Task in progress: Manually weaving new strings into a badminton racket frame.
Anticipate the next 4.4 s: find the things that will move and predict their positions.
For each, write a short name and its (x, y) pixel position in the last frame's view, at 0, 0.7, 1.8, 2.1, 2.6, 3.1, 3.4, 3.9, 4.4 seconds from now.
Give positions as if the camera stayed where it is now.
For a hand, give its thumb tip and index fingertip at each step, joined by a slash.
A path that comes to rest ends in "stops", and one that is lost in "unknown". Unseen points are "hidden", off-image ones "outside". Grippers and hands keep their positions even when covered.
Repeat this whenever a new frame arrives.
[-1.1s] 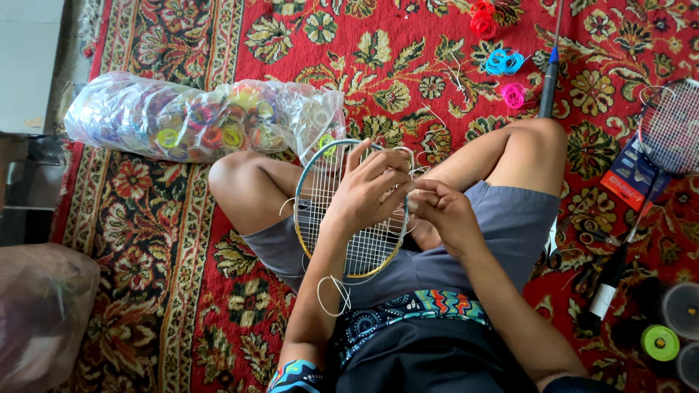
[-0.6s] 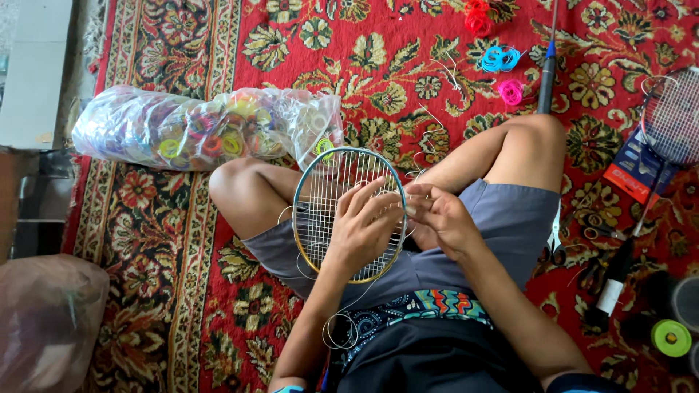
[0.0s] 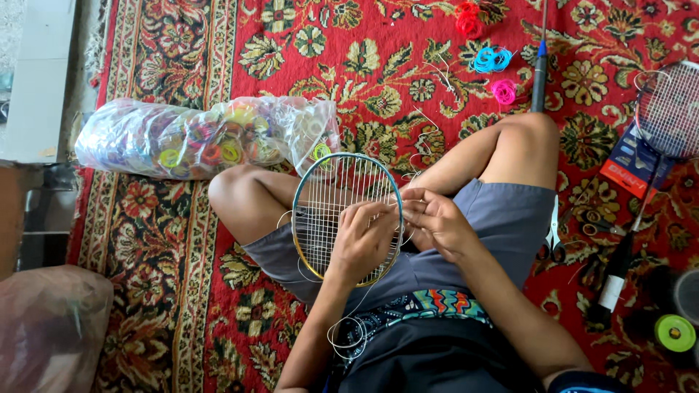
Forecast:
teal and yellow badminton racket: (347, 219) (341, 220) (333, 219) (334, 219) (337, 219) stops
left hand: (395, 222)/(398, 218) (392, 228)/(386, 210) (400, 209)/(408, 206) (398, 210)/(402, 212) (400, 211)/(401, 212) (399, 208)/(400, 204) (400, 212)/(404, 209) (394, 214)/(401, 218) (399, 215)/(400, 215)
right hand: (402, 214)/(404, 196) (408, 233)/(407, 212) (415, 207)/(417, 213) (411, 202)/(413, 200) (406, 208)/(409, 208) (410, 205)/(413, 209) (409, 207)/(411, 210) (408, 216)/(405, 211) (403, 213)/(406, 212)

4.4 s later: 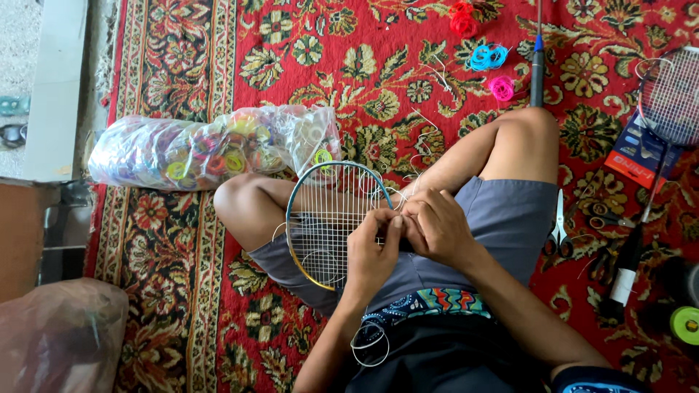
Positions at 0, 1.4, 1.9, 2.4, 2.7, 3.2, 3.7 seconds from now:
teal and yellow badminton racket: (341, 226) (341, 228) (339, 220) (325, 214) (333, 220) (340, 219) (340, 219)
loose white racket string: (401, 207) (438, 182) (502, 136) (469, 207) (554, 177) (511, 238) (527, 227)
left hand: (397, 218)/(398, 218) (308, 175)/(299, 197) (299, 171)/(293, 197) (459, 259)/(442, 207) (358, 201)/(351, 186) (452, 243)/(462, 245) (463, 212)/(455, 171)
right hand: (401, 216)/(404, 214) (444, 183)/(475, 197) (537, 126)/(556, 154) (467, 241)/(458, 243) (610, 172)/(596, 168) (524, 230)/(515, 223) (538, 227)/(533, 220)

